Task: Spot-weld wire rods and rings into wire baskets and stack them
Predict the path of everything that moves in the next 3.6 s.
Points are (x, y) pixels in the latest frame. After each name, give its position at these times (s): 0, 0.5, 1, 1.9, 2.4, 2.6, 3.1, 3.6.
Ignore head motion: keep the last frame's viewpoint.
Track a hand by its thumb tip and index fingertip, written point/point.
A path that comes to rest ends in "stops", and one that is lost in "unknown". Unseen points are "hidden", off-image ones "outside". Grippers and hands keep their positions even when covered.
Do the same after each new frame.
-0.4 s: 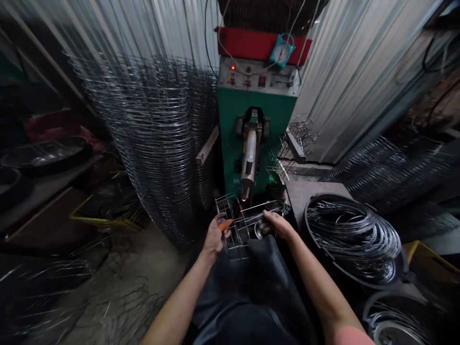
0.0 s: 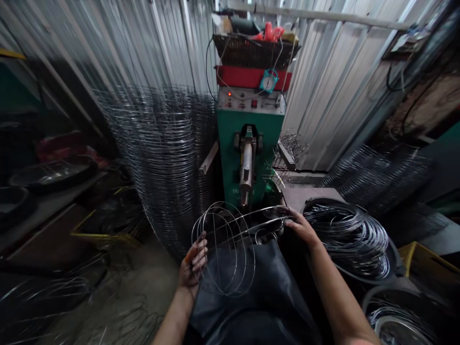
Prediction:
wire basket: (229, 245) (233, 270) (242, 286) (247, 275) (246, 277) (246, 279) (243, 278) (246, 271)
left hand: (198, 247)/(200, 232) (210, 223)/(214, 201) (231, 207)/(234, 202) (228, 210)/(236, 203) (230, 209)/(238, 204) (230, 210)/(237, 204) (230, 210)/(238, 204) (217, 213)/(215, 203)
right hand: (285, 222)/(280, 208) (243, 211)/(249, 215) (257, 208)/(253, 207) (255, 209)/(250, 205) (255, 208)/(251, 206) (254, 208)/(251, 207) (254, 208)/(251, 209) (261, 211)/(259, 216)

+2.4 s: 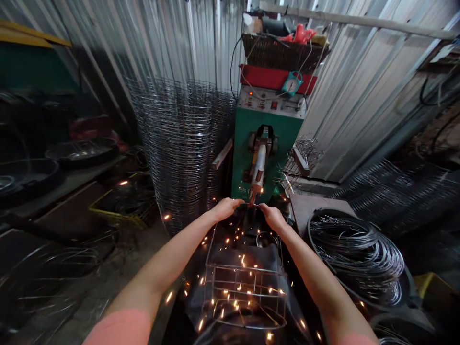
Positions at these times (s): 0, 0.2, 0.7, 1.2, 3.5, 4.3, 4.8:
wire basket: (246, 278) (245, 279) (242, 278) (246, 272) (227, 265) (229, 240) (233, 242)
left hand: (238, 207)/(245, 203) (237, 208)/(245, 203) (237, 208)/(245, 203) (225, 209)/(224, 199) (227, 275)/(216, 262) (228, 257)/(219, 246) (227, 252)/(221, 244)
right hand: (262, 210)/(258, 207) (262, 209)/(257, 208) (261, 210)/(258, 210) (268, 214)/(265, 219) (352, 301)/(348, 302) (261, 217)/(259, 224) (259, 212)/(257, 220)

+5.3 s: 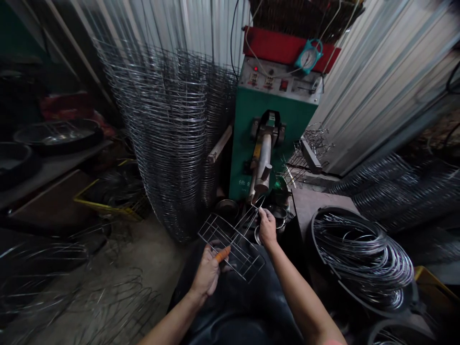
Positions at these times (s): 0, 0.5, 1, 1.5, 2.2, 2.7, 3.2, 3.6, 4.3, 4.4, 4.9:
wire basket: (233, 244) (227, 242) (228, 245) (225, 248) (229, 268) (233, 269) (228, 265) (222, 268) stops
left hand: (228, 251)/(218, 243) (230, 250)/(217, 241) (224, 248)/(215, 241) (223, 282)/(211, 245) (211, 325)/(210, 290) (211, 275)/(210, 270) (214, 276)/(211, 265) (208, 279)/(203, 267) (208, 274)/(205, 264) (208, 274)/(205, 264) (197, 268)/(197, 254)
right hand: (259, 208)/(257, 215) (258, 248)/(253, 247) (255, 247)/(250, 245) (256, 246)/(251, 246) (340, 297)/(334, 286) unknown

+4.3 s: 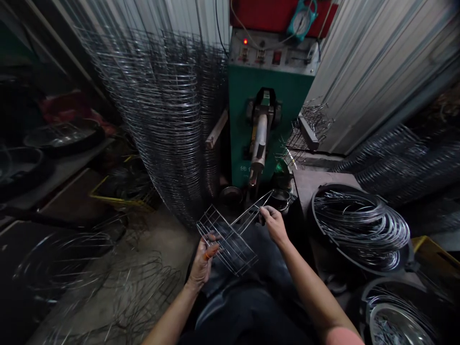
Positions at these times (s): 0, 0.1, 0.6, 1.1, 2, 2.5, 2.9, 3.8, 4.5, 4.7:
wire basket: (229, 238) (229, 238) (227, 239) (226, 247) (228, 239) (232, 235) (231, 236) (230, 221) (232, 218) (233, 219)
short wire rod: (259, 208) (258, 208) (256, 209) (255, 210) (256, 204) (259, 204) (259, 204) (256, 190) (257, 186) (257, 185)
left hand: (216, 245)/(212, 238) (215, 245)/(212, 239) (205, 240)/(204, 231) (253, 220)/(247, 206) (254, 215)/(252, 205) (217, 243)/(203, 225) (228, 246)/(215, 231) (225, 223)/(217, 213) (228, 223)/(222, 215) (230, 225)/(223, 217)
right hand: (261, 207)/(260, 217) (260, 208)/(260, 217) (259, 209)/(258, 218) (257, 209)/(257, 218) (258, 203)/(256, 211) (261, 203)/(259, 210) (260, 202)/(259, 210) (258, 189)/(256, 194) (259, 205)/(255, 206) (258, 232)/(253, 229)

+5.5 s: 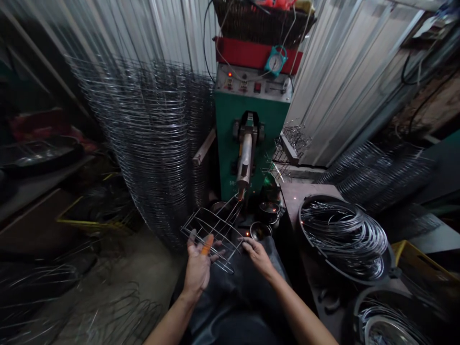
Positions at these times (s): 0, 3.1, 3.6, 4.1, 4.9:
wire basket: hidden hidden (145, 86) outside (236, 246)
left hand: (214, 245)/(197, 231) (146, 196)/(139, 184) (152, 82)/(143, 82) outside (195, 228)/(194, 219)

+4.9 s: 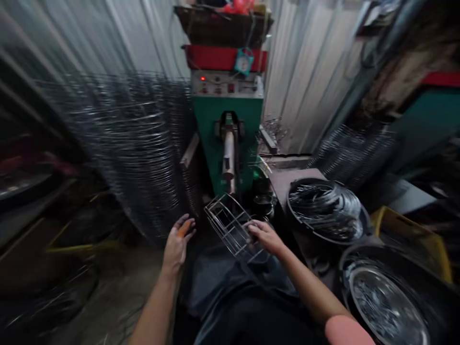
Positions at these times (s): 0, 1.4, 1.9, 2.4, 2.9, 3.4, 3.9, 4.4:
wire basket: (231, 228) (230, 236) (231, 241) (231, 241) (212, 219) (221, 212) stops
wire ring: hidden (319, 198) (333, 197) (350, 175) (246, 215) (245, 195) (246, 193) (246, 191)
left hand: (193, 220)/(192, 213) (227, 239)/(226, 227) (228, 244)/(227, 232) (230, 237)/(227, 234) (212, 208)/(210, 209) (220, 200)/(218, 202) (222, 198)/(220, 201) (222, 196)/(220, 198)
right hand: (248, 225)/(242, 227) (324, 189)/(321, 188) (353, 183)/(350, 181) (388, 175)/(378, 171) (256, 206)/(252, 206) (252, 195)/(250, 195) stops

